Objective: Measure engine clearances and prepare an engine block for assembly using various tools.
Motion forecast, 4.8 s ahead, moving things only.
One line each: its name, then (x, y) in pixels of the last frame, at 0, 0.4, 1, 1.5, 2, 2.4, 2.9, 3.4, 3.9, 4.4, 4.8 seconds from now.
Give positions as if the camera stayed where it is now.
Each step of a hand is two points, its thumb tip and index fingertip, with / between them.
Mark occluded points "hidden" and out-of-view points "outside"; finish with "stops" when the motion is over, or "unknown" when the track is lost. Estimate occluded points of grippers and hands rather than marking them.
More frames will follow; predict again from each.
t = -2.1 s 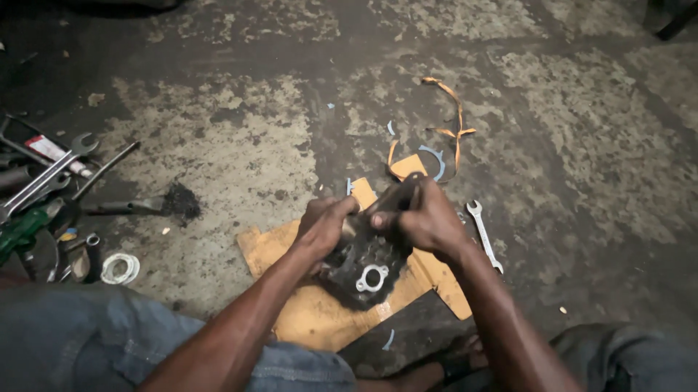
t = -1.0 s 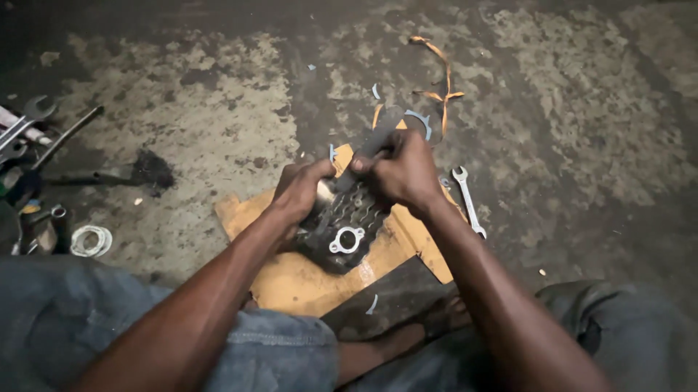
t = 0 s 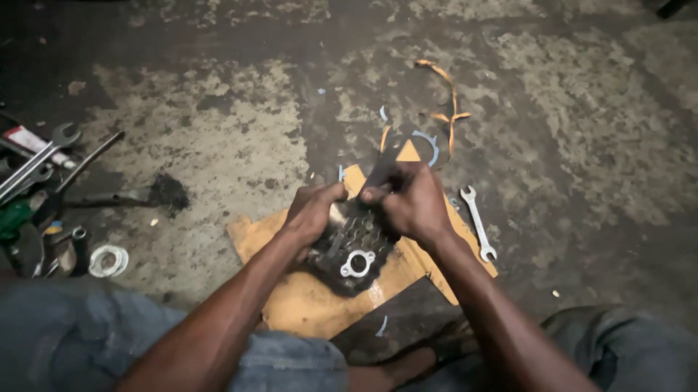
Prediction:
flat steel hacksaw blade: (381, 170) (371, 187) (382, 172) (397, 180) (396, 192) (397, 209) (394, 216) (399, 218) (394, 193) (379, 200) (378, 203)
right hand: (367, 196)/(369, 191) (357, 218)/(361, 203) (363, 195)/(374, 192) (373, 196)/(377, 185) (376, 206)/(373, 200) (371, 203)/(380, 206) (377, 200)/(379, 210) (374, 205)/(380, 212) (369, 201)/(375, 187) (356, 225)/(356, 211) (359, 234)/(360, 220)

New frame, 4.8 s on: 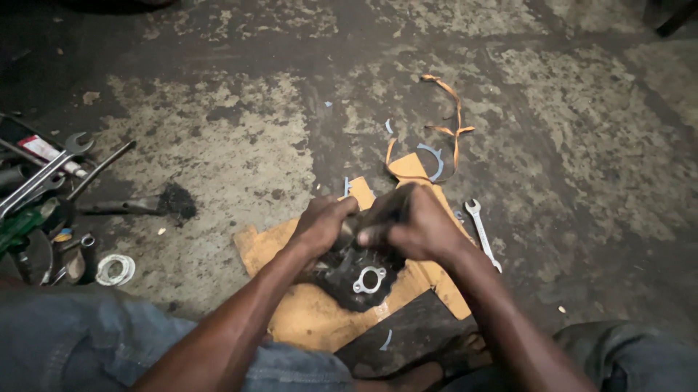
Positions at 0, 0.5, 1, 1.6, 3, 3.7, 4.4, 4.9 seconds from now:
finned engine cylinder block: (359, 260) (359, 257) (358, 261) (359, 257) (375, 267) (371, 265) (361, 256) (345, 235)
flat steel hacksaw blade: (383, 212) (401, 185) (376, 199) (392, 182) (420, 184) (398, 202) (415, 193) (408, 189)
left hand: (352, 204)/(352, 219) (351, 203)/(352, 219) (352, 205)/(350, 218) (350, 203)/(345, 218) (378, 215)/(362, 213) (371, 209)/(358, 211) (350, 209)/(335, 212) (311, 202)/(266, 198)
right hand: (364, 244)/(365, 229) (381, 213)/(382, 207) (367, 237)/(366, 223) (375, 213)/(382, 203) (403, 198)/(415, 202) (381, 217)/(395, 219) (390, 210)/(398, 209) (392, 191)/(384, 198)

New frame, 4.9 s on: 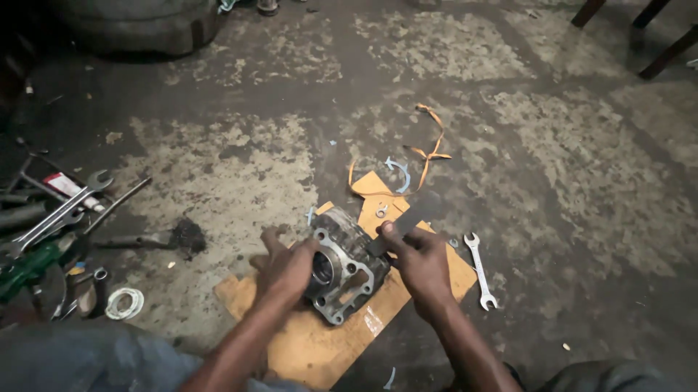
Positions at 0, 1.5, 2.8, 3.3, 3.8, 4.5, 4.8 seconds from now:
finned engine cylinder block: (345, 268) (344, 289) (338, 289) (338, 288) stops
flat steel hacksaw blade: (405, 224) (379, 220) (375, 225) (376, 224) (355, 212) stops
left hand: (312, 236)/(271, 232) (330, 224)/(316, 237) (327, 214)/(318, 237) (327, 217)/(320, 241) (329, 216)/(319, 237) stops
right hand: (389, 226)/(383, 232) (365, 230)/(366, 230) (361, 236)/(359, 239) (361, 232)/(364, 234) (347, 223)/(356, 224) (343, 232)/(360, 236) (346, 224)/(358, 227)

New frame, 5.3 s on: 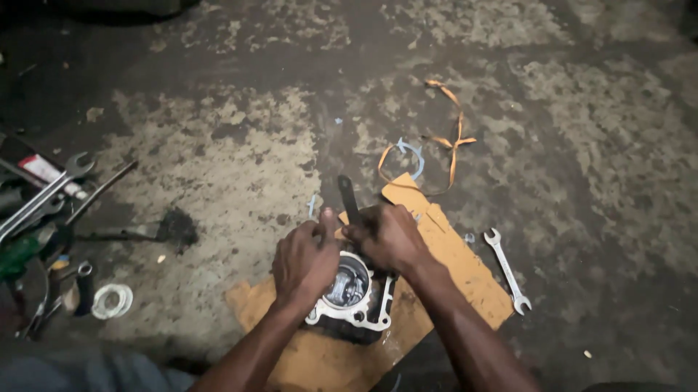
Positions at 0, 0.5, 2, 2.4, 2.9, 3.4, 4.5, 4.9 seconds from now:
flat steel hacksaw blade: (351, 208) (358, 207) (375, 207) (380, 211) (376, 213) (371, 213) (433, 222) (402, 266)
left hand: (330, 212)/(321, 232) (326, 212)/(320, 232) (328, 212)/(320, 233) (329, 211)/(321, 233) (330, 213)/(322, 235) (329, 212)/(321, 233) (381, 244)/(346, 238) (368, 244)/(327, 243)
right hand: (345, 237)/(359, 234) (351, 224)/(364, 230) (358, 224)/(362, 226) (365, 231)/(368, 227) (365, 229)/(365, 228) (360, 235)/(365, 237) (412, 235)/(418, 249) (389, 274)/(387, 270)

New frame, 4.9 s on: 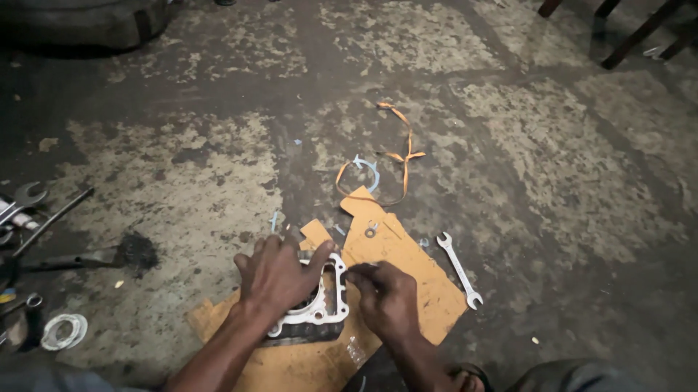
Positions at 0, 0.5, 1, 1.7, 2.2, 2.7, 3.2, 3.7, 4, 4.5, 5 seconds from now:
flat steel hacksaw blade: (364, 270) (357, 261) (356, 267) (375, 249) (375, 256) (378, 257) (377, 250) (357, 249) (337, 256) (360, 239) (359, 259)
left hand: (331, 251)/(294, 254) (329, 245)/(294, 241) (329, 249)/(291, 255) (326, 249)/(291, 255) (329, 249)/(292, 249) (325, 246)/(293, 248) (327, 243)/(290, 236) (326, 245)/(289, 258) (327, 246)/(292, 271) (327, 249)/(292, 260) (328, 250)/(295, 248)
right hand: (352, 278)/(351, 275) (359, 271)/(356, 268) (360, 272)/(358, 271) (368, 273)/(365, 271) (355, 270)/(356, 275) (358, 265)/(360, 271) (357, 264)/(364, 267) (354, 267)/(354, 263) (351, 268)/(342, 263) (352, 263)/(355, 258) (354, 275)/(365, 285)

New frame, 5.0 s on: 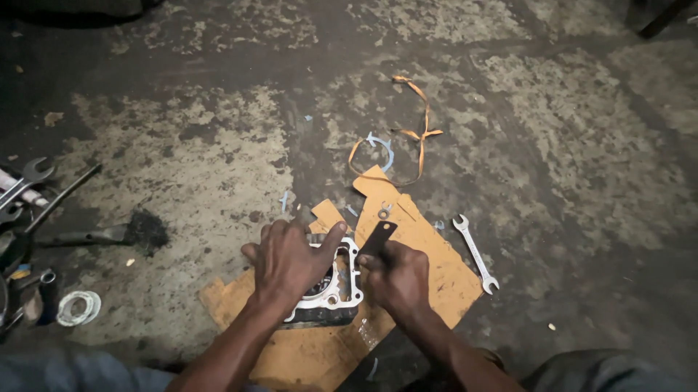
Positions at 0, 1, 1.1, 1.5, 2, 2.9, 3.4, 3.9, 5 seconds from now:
flat steel hacksaw blade: (375, 242) (370, 247) (367, 247) (375, 248) (373, 247) (376, 222) (388, 226) (393, 230) (394, 235)
left hand: (344, 232)/(310, 230) (343, 229)/(306, 224) (344, 235)/(304, 211) (340, 234)/(303, 210) (334, 232)/(293, 205) (336, 225)/(304, 214) (355, 308)/(336, 227) stops
right hand: (370, 259)/(381, 269) (367, 268)/(364, 261) (367, 258)/(363, 248) (368, 262)/(366, 256) (369, 257)/(366, 250) (368, 254)/(370, 242) (367, 248)/(378, 249) (369, 243)/(380, 249) (373, 238)/(373, 247)

